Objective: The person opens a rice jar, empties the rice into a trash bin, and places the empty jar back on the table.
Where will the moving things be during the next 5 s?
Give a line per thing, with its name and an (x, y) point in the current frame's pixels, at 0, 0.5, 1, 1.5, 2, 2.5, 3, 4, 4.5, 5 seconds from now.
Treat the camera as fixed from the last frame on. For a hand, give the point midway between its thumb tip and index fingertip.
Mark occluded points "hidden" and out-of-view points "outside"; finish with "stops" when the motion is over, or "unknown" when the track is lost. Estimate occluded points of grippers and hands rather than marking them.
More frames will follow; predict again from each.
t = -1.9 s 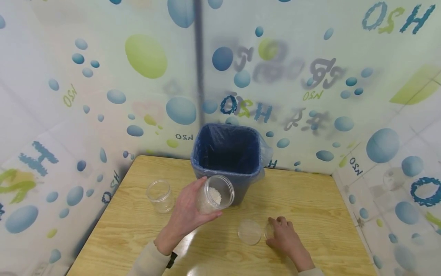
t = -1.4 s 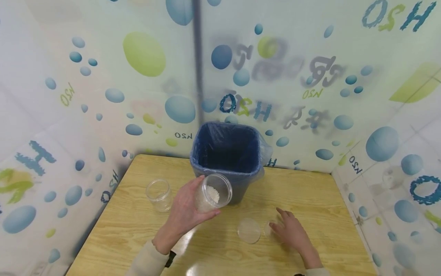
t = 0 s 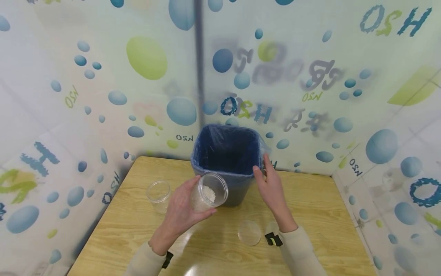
clear plastic rice jar: (209, 192) (203, 185) (197, 163) (200, 153) (199, 152) (198, 151) (202, 150) (204, 150) stops
left hand: (204, 193) (198, 186) (190, 166) (193, 154) (194, 152) (193, 151) (197, 149) stops

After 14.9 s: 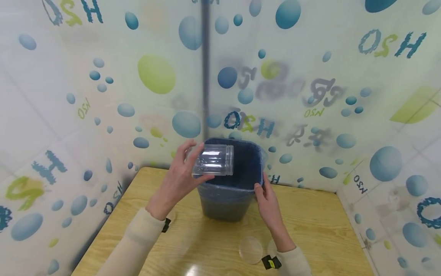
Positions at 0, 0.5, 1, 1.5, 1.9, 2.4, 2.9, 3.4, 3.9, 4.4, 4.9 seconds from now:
clear plastic rice jar: (214, 159) (215, 166) (216, 165) (214, 164) (208, 163) (206, 167) (197, 171) (191, 176) (181, 189) (183, 202) (187, 213)
left hand: (205, 162) (203, 165) (206, 165) (204, 166) (196, 166) (193, 171) (185, 175) (183, 180) (177, 190) (181, 206) (187, 215)

